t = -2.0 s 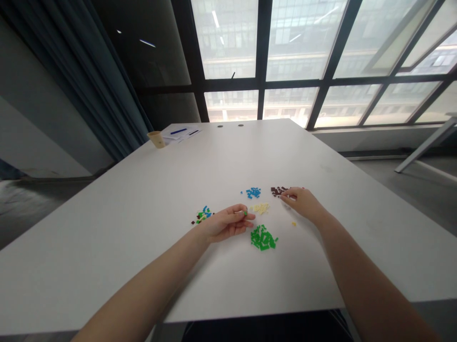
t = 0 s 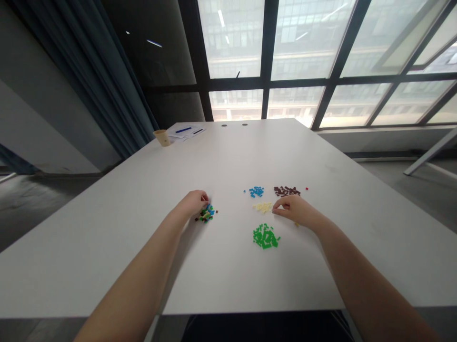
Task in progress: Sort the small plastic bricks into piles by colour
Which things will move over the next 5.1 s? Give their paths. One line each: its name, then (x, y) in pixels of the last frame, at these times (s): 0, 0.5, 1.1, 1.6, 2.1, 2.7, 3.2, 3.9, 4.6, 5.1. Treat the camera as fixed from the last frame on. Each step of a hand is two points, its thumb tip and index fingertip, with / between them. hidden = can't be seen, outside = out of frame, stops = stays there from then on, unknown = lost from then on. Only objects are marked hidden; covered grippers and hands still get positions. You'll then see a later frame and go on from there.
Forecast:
small blue brick: hidden hidden (245, 203) (248, 207) (251, 211) (259, 193) hidden hidden hidden hidden
left hand: (207, 204)/(209, 204) (210, 199)/(212, 198) (245, 206)/(243, 203) (248, 209)/(246, 207) (253, 214)/(249, 212) (239, 204)/(239, 201) (202, 204)/(203, 204) (209, 207)/(209, 207) (248, 208)/(249, 206) (249, 210)/(248, 206)
right hand: (274, 209)/(274, 213) (274, 208)/(274, 212) (272, 207)/(271, 211) (270, 207)/(267, 209) (256, 211)/(254, 212) (260, 196)/(259, 197) (264, 191)/(265, 193) (273, 195)/(272, 196) (273, 197)/(272, 199) (271, 197)/(270, 200)

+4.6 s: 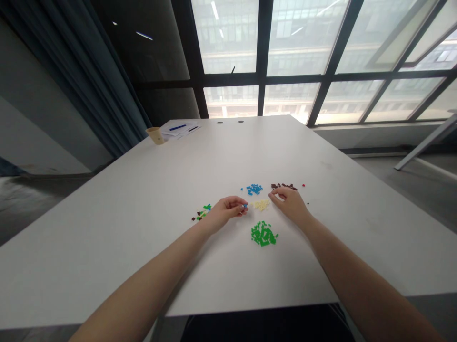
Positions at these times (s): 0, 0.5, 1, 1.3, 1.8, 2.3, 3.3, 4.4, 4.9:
small blue brick: (245, 206) (246, 207) (247, 209) (247, 210) (247, 192) hidden hidden hidden hidden
left hand: (246, 207)/(246, 205) (247, 209)/(245, 205) (248, 213)/(247, 210) (247, 212)/(248, 209) (216, 190)/(217, 188) (212, 188)/(215, 188) (195, 218)/(202, 215) (247, 206)/(250, 198) (252, 207)/(250, 196)
right hand: (271, 195)/(270, 197) (269, 195)/(268, 198) (252, 212)/(247, 209) (249, 212)/(246, 210) (248, 192)/(246, 192) (247, 186)/(246, 187) (272, 193)/(269, 193) (268, 197)/(264, 199) (258, 206)/(251, 206)

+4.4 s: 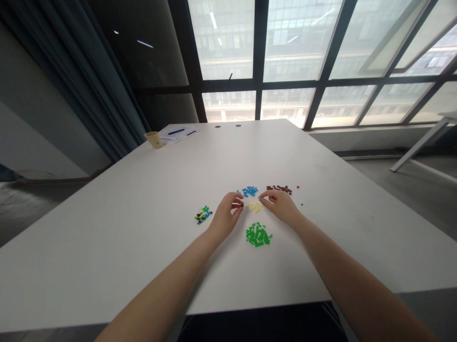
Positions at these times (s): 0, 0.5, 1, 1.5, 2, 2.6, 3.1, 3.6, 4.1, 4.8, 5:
small brown brick: (241, 205) (247, 206) (265, 193) hidden hidden hidden hidden hidden hidden hidden hidden
small blue brick: hidden hidden hidden hidden hidden hidden hidden (241, 205) (245, 209) (250, 190) (242, 188)
left hand: (242, 207)/(245, 200) (247, 208)/(245, 197) (240, 202)/(234, 188) (206, 188)/(201, 180) (203, 210)/(207, 208) (208, 207)/(208, 208) (211, 197)/(213, 197) (240, 208)/(239, 199) (243, 210)/(240, 200) (211, 201)/(212, 199) (203, 207)/(205, 207)
right hand: (262, 199)/(259, 200) (252, 207)/(246, 207) (269, 194)/(263, 192) (285, 197)/(281, 195) (281, 191)/(280, 193) (278, 191)/(278, 194) (277, 191)/(277, 194) (264, 200)/(260, 200) (253, 210)/(248, 208) (251, 192)/(247, 192) (245, 189)/(242, 188)

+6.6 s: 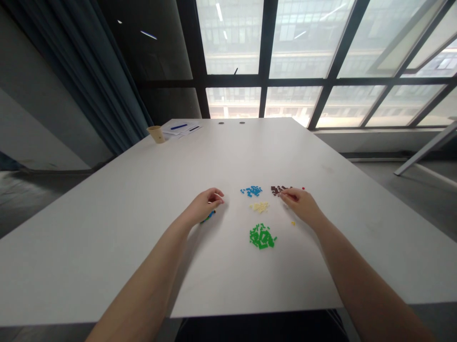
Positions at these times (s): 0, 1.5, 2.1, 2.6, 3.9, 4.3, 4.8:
small white brick: (223, 199) (250, 213) (291, 205) (288, 208) stops
left hand: (222, 203)/(224, 199) (251, 212)/(248, 201) (223, 191)/(224, 189) (204, 204)/(207, 203) (198, 218)/(200, 215) (199, 218)/(202, 215) (198, 217)/(205, 213)
right hand: (281, 196)/(279, 197) (254, 217)/(249, 216) (294, 206)/(292, 205) (297, 195)/(296, 196) (293, 205)/(292, 206) (295, 206)/(294, 208) (298, 201)/(293, 201)

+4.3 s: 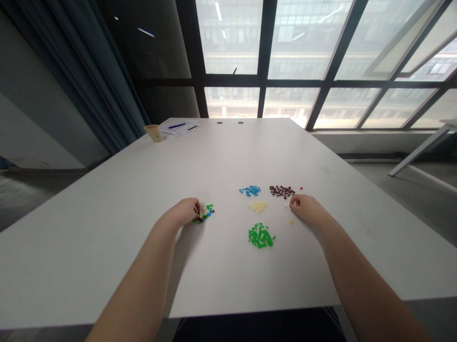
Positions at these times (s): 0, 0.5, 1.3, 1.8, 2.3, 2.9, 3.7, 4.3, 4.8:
left hand: (197, 218)/(200, 215) (196, 216)/(203, 213) (248, 211)/(249, 197) (250, 213)/(252, 197) (238, 205)/(240, 192) (204, 212)/(202, 207) (201, 215)/(208, 210) (203, 204)/(208, 202) (205, 205)/(209, 203)
right hand: (293, 206)/(292, 207) (296, 201)/(291, 201) (271, 207)/(263, 208) (257, 215)/(253, 213) (253, 210)/(251, 211) (271, 199)/(267, 199) (250, 210)/(252, 215) (251, 215)/(249, 215) (250, 210)/(250, 215)

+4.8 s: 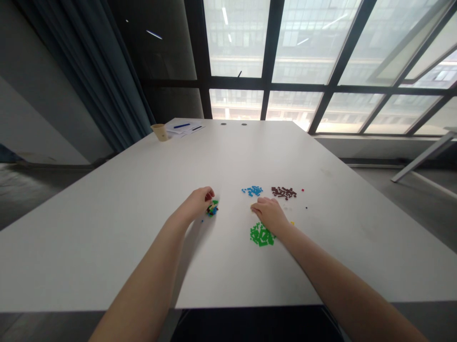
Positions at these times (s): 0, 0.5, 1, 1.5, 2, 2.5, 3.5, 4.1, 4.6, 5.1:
small green brick: hidden hidden hidden hidden (250, 208) (252, 211) hidden (253, 227) hidden hidden
left hand: (211, 202)/(214, 200) (211, 202)/(214, 200) (211, 202)/(214, 200) (214, 200)/(216, 197) (250, 209)/(246, 199) (252, 213)/(249, 199) (220, 189)/(221, 189) (216, 207)/(219, 204) (215, 205)/(217, 208) (231, 196)/(231, 192)
right hand: (253, 209)/(253, 213) (251, 214)/(252, 216) (252, 209)/(250, 211) (258, 210)/(251, 212) (274, 198)/(266, 197) (260, 211)/(254, 208) (271, 206)/(263, 207) (264, 226)/(251, 227) (281, 202)/(269, 200) (282, 201)/(270, 199)

